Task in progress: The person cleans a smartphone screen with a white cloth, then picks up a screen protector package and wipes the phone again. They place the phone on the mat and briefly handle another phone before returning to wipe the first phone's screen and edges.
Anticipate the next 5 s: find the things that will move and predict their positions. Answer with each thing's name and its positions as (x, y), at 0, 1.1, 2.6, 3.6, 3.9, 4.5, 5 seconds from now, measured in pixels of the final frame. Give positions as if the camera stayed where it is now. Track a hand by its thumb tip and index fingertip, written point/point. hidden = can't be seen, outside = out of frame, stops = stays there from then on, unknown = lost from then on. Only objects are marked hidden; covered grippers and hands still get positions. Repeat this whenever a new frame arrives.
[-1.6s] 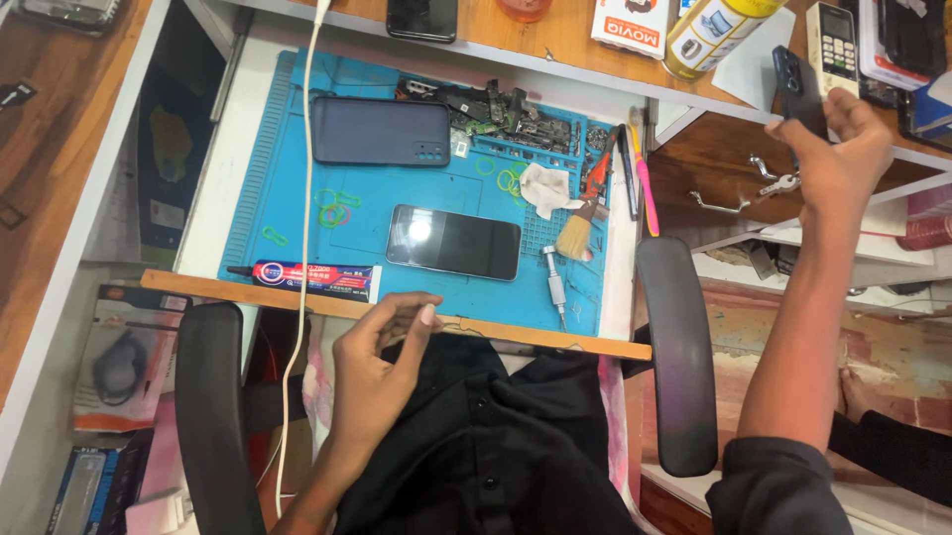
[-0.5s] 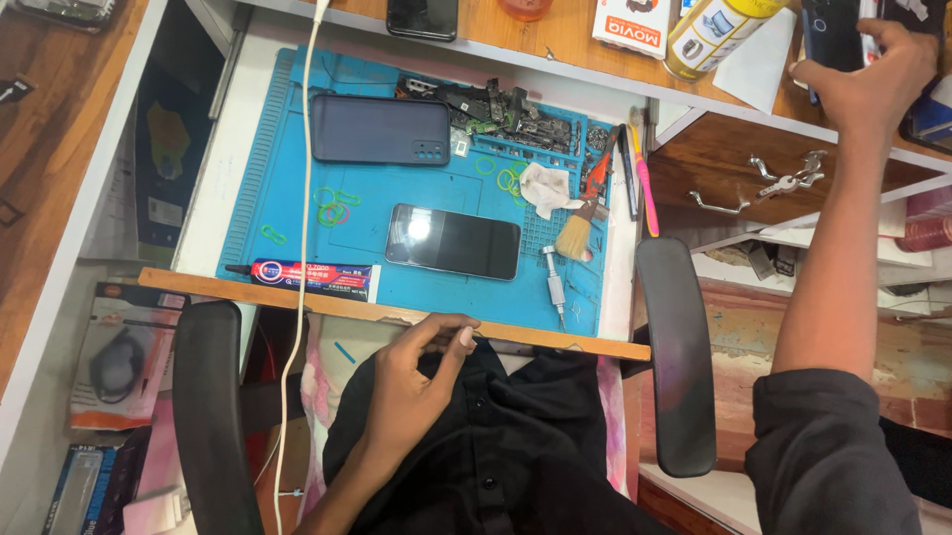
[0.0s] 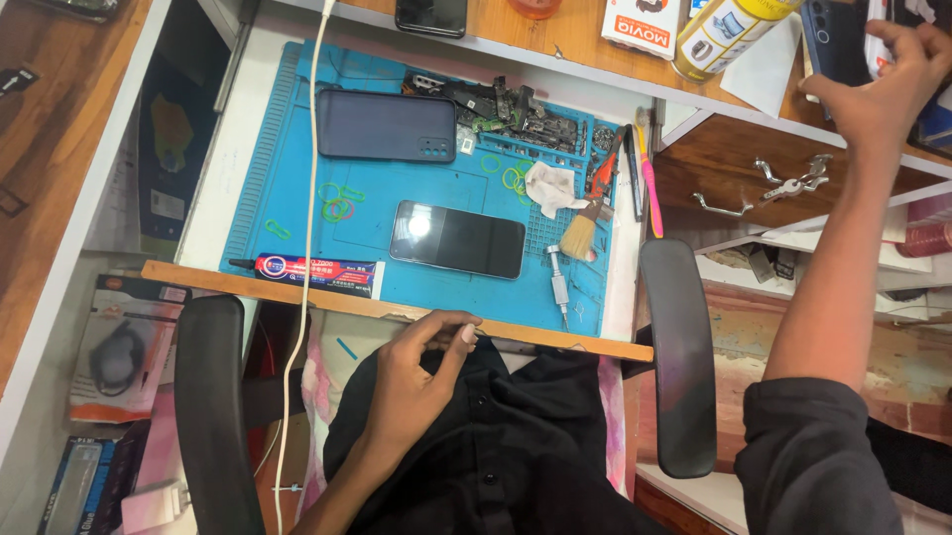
dark blue phone: (837, 42) (816, 61) stops
white cleaning cloth: (552, 187) (552, 187) (586, 206) (593, 212) (540, 249) (524, 270) (509, 270)
left hand: (470, 332)/(473, 321) (466, 310)/(467, 297) (582, 218)/(570, 184) (505, 226)/(491, 190) (396, 203)/(394, 180) (421, 276)/(391, 180) (423, 270)/(395, 181)
right hand: (821, 87)/(871, 35) (651, 142)/(657, 126) (618, 183)/(600, 177) (576, 197)/(565, 194) (525, 246)/(517, 231) (523, 292)/(494, 268) (518, 292)/(486, 267)

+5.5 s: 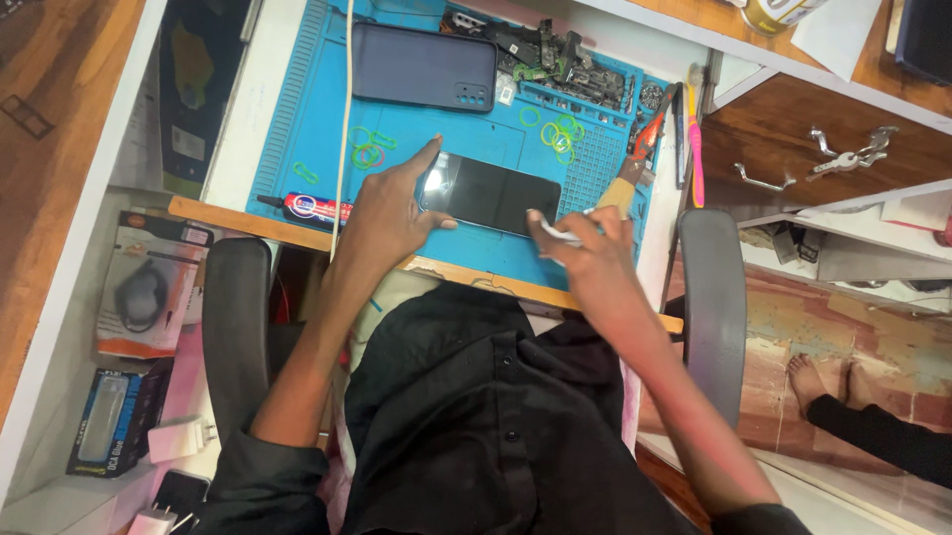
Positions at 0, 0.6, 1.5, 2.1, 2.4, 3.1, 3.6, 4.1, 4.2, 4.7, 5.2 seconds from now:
white cleaning cloth: (561, 233) (554, 235) (432, 218) (488, 211) (588, 205) (565, 221) stops
purple smartphone with black screen: (489, 195) (487, 195) (482, 197) (473, 197) (483, 198) (476, 189) (449, 182) (450, 181) (454, 184) (469, 210) (462, 214)
yellow rubber band: (552, 134) (552, 134) (552, 134) (552, 134) (552, 134) (552, 134) (549, 124) (546, 114) (543, 119) (519, 149) (515, 164)
left hand: (457, 231)/(434, 135) (454, 232)/(433, 136) (441, 245)/(417, 128) (447, 250)/(421, 139) (448, 229)/(423, 146) (485, 220)/(461, 118) (451, 138)/(431, 123) (451, 141)/(437, 144) (459, 153)/(445, 157) (487, 181)/(506, 140) (472, 174)/(492, 173)
right hand: (561, 256)/(525, 224) (559, 258)/(522, 212) (434, 242)/(434, 187) (509, 244)/(490, 196) (599, 196)/(605, 171) (492, 260)/(492, 171) (542, 149)/(553, 144) (556, 117)/(559, 117) (551, 121)/(550, 125) (524, 158)/(525, 153) (527, 169)/(519, 179)

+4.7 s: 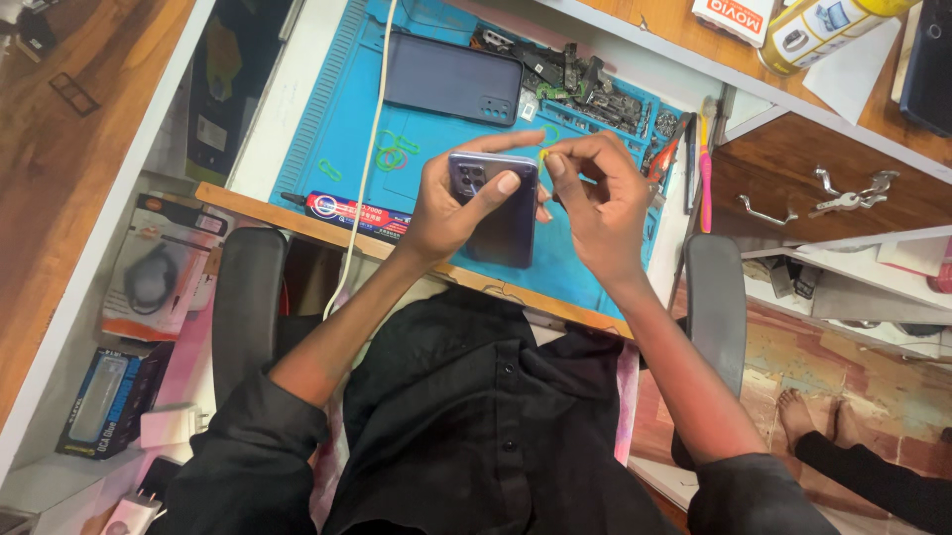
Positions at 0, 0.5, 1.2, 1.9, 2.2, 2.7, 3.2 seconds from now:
purple smartphone with black screen: (495, 208) (487, 212) (517, 298) (522, 302) (526, 310) (507, 289) (522, 279)
yellow rubber band: (543, 156) (538, 170) (664, 247) (572, 286) (577, 317) (544, 282) (537, 277)
left hand: (516, 182)/(537, 144) (501, 174)/(519, 175) (545, 254)/(581, 219) (563, 271)/(580, 214) (564, 302)/(575, 273) (511, 206)/(521, 199) (481, 170)/(498, 178)
right hand: (552, 163)/(552, 159) (554, 173)/(545, 183) (627, 288)/(622, 174) (570, 341)/(566, 236) (595, 347)/(595, 280) (567, 363)/(539, 349) (539, 379)/(506, 350)

